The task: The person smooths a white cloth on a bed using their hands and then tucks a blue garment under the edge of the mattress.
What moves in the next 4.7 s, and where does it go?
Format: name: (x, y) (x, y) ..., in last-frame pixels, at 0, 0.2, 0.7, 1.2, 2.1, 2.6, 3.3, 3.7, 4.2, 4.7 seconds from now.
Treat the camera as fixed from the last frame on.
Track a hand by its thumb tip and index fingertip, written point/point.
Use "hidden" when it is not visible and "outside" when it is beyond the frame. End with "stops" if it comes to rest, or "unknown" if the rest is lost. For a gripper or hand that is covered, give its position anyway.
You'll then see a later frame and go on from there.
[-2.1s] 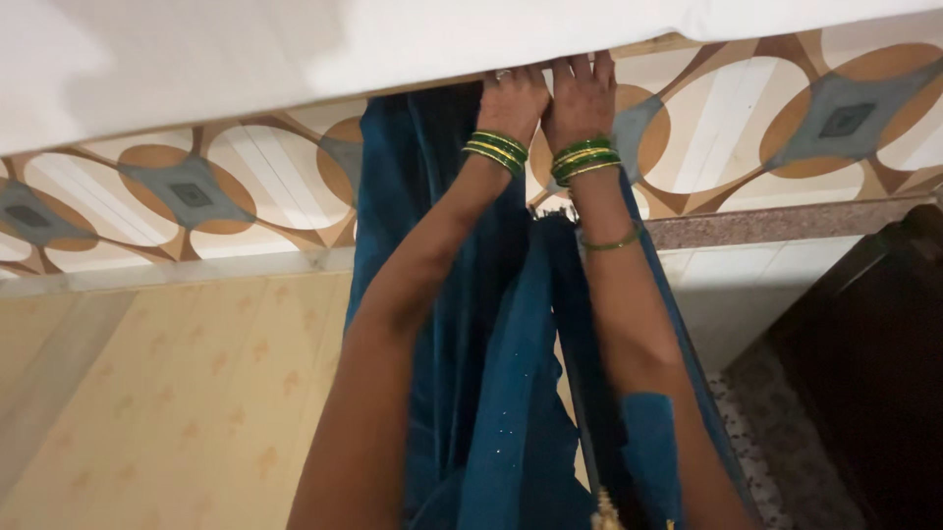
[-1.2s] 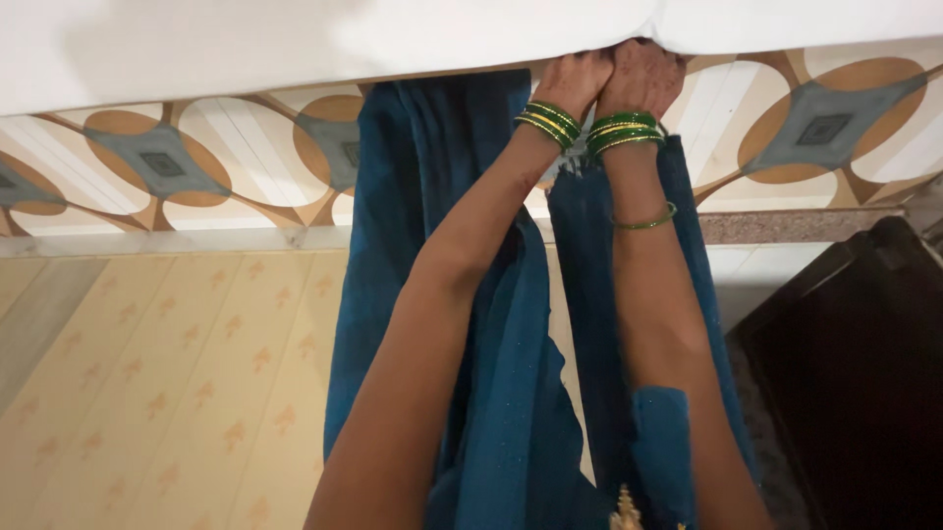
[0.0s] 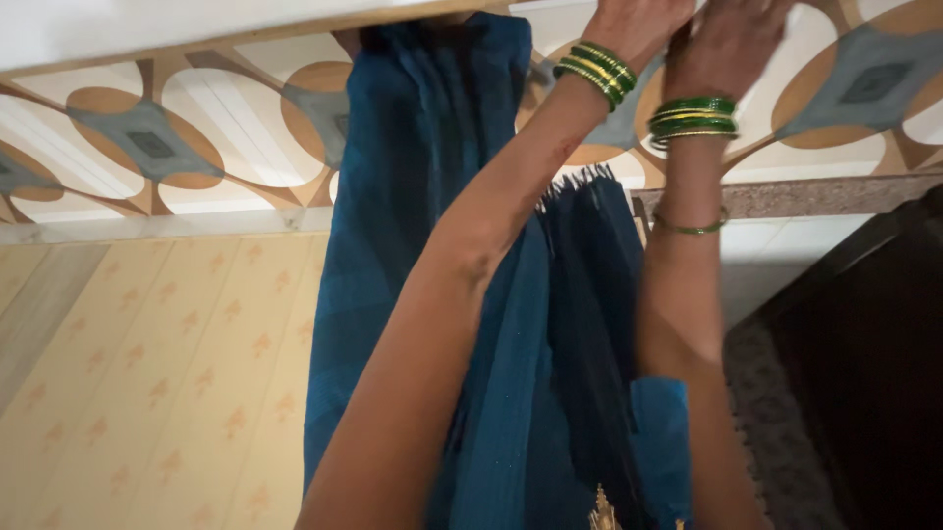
white bed sheet: (206, 18) (302, 17) (245, 33) (353, 26) (547, 14) (491, 24) (417, 37) (515, 32) hidden hidden
left hand: (671, 7)/(671, 8) (651, 21)/(653, 16) (659, 23)/(662, 14) (535, 35)/(536, 14) (538, 52)/(539, 51) (531, 50)/(541, 21) (500, 61)/(503, 37) (500, 69)/(497, 47) unknown
right hand: (706, 17)/outside (689, 13)/outside (697, 11)/outside (722, 3)/outside (565, 31)/(574, 8) (590, 25)/(607, 15) (540, 27)/(556, 25) (546, 43)/(555, 35) unknown

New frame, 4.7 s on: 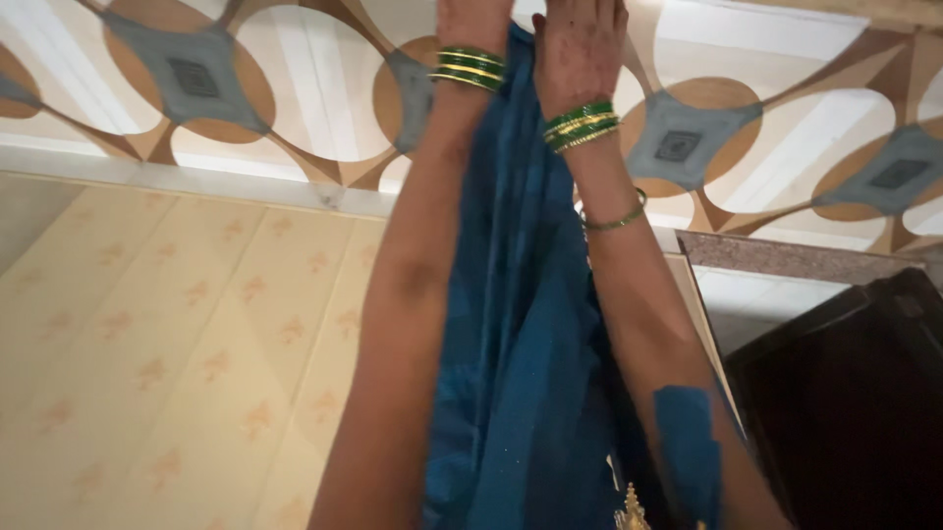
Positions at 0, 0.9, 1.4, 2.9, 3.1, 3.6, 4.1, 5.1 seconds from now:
right hand: (557, 28)/(562, 9) (527, 4)/(530, 9) outside outside outside outside outside outside

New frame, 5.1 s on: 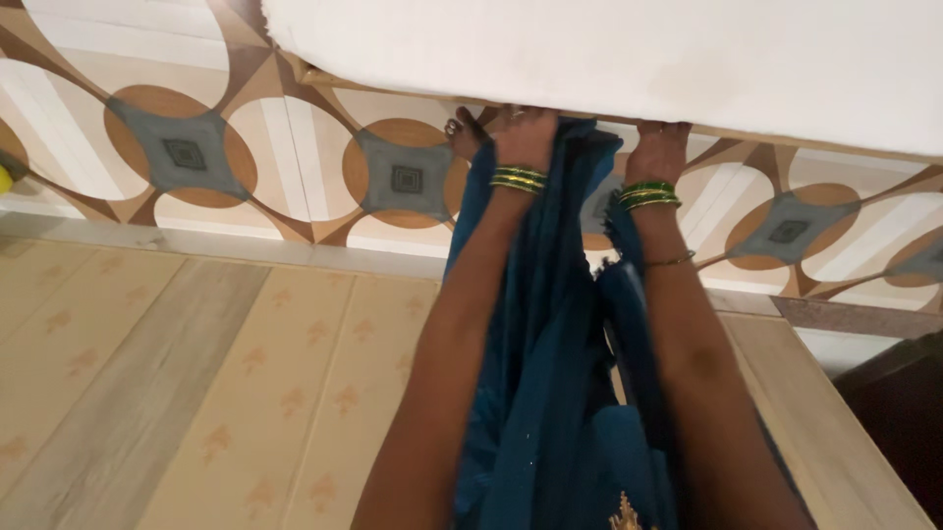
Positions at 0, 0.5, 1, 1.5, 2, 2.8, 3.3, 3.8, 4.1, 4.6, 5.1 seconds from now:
white bed sheet: (604, 59) (613, 84) (621, 74) (635, 87) (641, 112) (624, 88) (649, 108) (657, 109) (654, 102) (653, 110) (760, 142)
left hand: (549, 121)/(548, 113) (483, 127)/(476, 106) (485, 131)/(487, 113) (484, 130)/(482, 120) (419, 125)/(402, 109) (416, 128)/(416, 123) (402, 113)/(394, 105) (477, 131)/(476, 119) (475, 123)/(476, 109) (474, 126)/(477, 123) (500, 128)/(497, 106)
right hand: (636, 131)/(658, 118) (525, 126)/(541, 126) (538, 136)/(542, 139) (539, 140)/(541, 135) (463, 174)/(462, 139) (452, 145)/(455, 143) (450, 140)/(440, 118) (506, 147)/(506, 120) (517, 132)/(517, 132) (520, 134)/(521, 134) (547, 145)/(534, 120)

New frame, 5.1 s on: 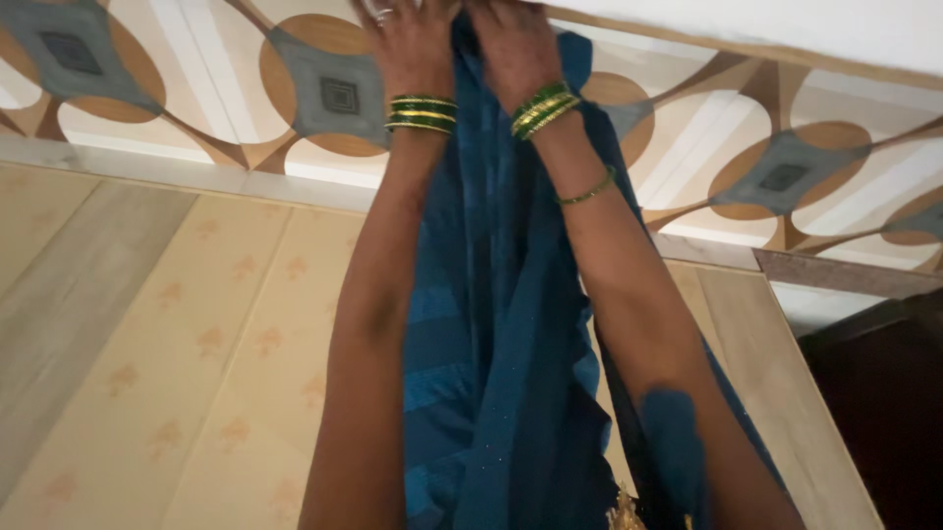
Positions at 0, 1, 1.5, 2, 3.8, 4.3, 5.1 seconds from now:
white bed sheet: (781, 24) (574, 6) outside outside outside outside outside
left hand: (430, 16)/outside (558, 42)/(558, 42) (546, 38)/(544, 43) (621, 53)/(622, 53) (666, 72)/(663, 74) (635, 78)/(633, 73) (591, 61)/(586, 62)
right hand: (494, 39)/(475, 2) (600, 29)/(605, 24) (597, 40)/(595, 33) (677, 59)/(698, 52) (718, 75)/(763, 78) (710, 63)/(768, 57) (709, 81)/(729, 66)

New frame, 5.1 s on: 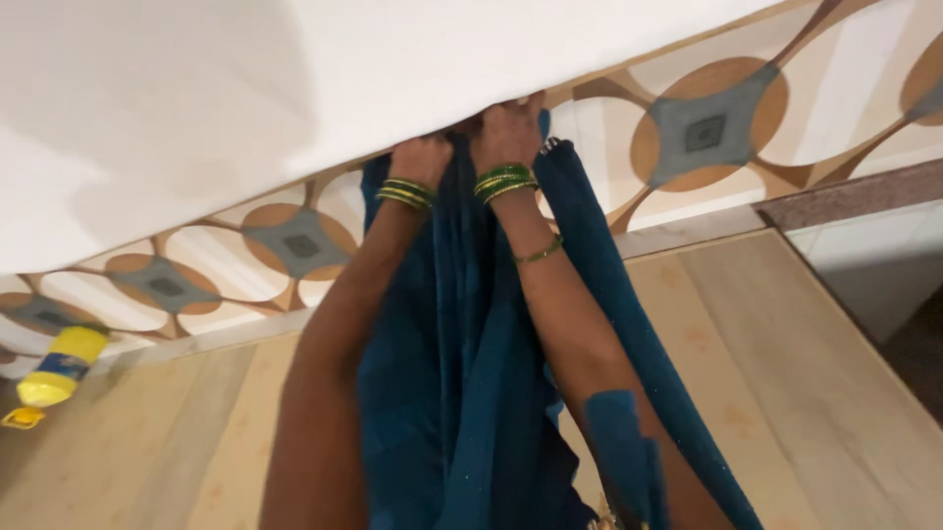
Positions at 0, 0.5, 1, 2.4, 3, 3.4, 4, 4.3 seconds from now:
white bed sheet: (295, 88) (335, 82) (349, 86) (337, 82) (382, 73) (428, 82) (469, 79) (470, 94)
left hand: (435, 143)/(432, 146) (569, 92)/(570, 70) (582, 90)/(580, 92) (565, 113)/(563, 109) (559, 119)/(554, 114) (573, 109)/(568, 110) (709, 68)/(714, 31) (712, 48)/(713, 42)
right hand: (487, 122)/(496, 102) (612, 63)/(656, 25) (633, 72)/(656, 44) (672, 68)/(714, 27) (673, 59)/(711, 29) (676, 67)/(710, 44) (739, 60)/(762, 8) (758, 41)/(758, 14)

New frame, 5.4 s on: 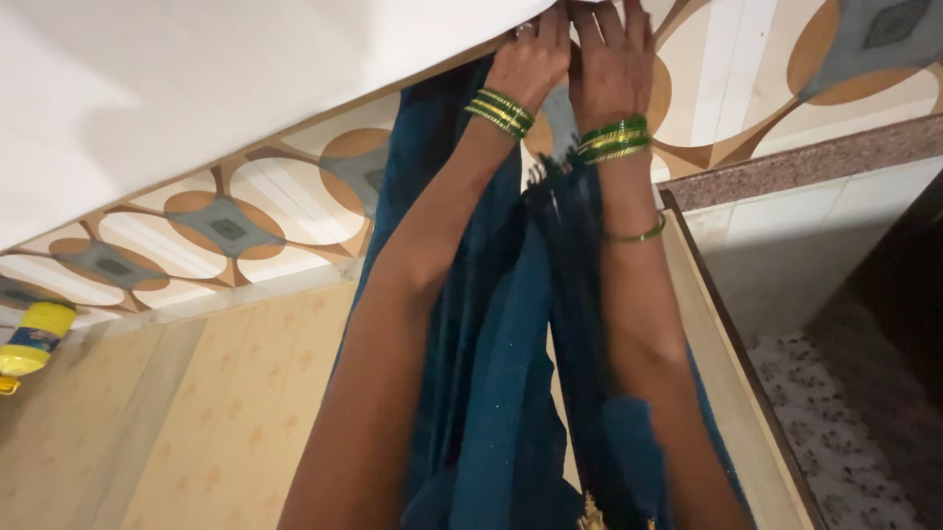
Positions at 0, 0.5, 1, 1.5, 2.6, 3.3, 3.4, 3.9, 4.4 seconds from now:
white bed sheet: (236, 74) (271, 75) (335, 55) (397, 37) (475, 72) (411, 52) (382, 41) outside outside
left hand: (554, 42)/(560, 12) (609, 63)/(616, 36) (619, 61)/(617, 44) (626, 49)/(626, 36) (677, 52)/(674, 45) (637, 54)/(636, 42) (633, 52)/(631, 48) (673, 79)/(714, 29) (665, 61)/(679, 29)
right hand: (588, 48)/(583, 6) (637, 43)/(693, 16) (669, 45)/(698, 2) (683, 22)/outside (737, 43)/outside (731, 23)/outside (723, 24)/outside (771, 30)/outside (733, 25)/outside

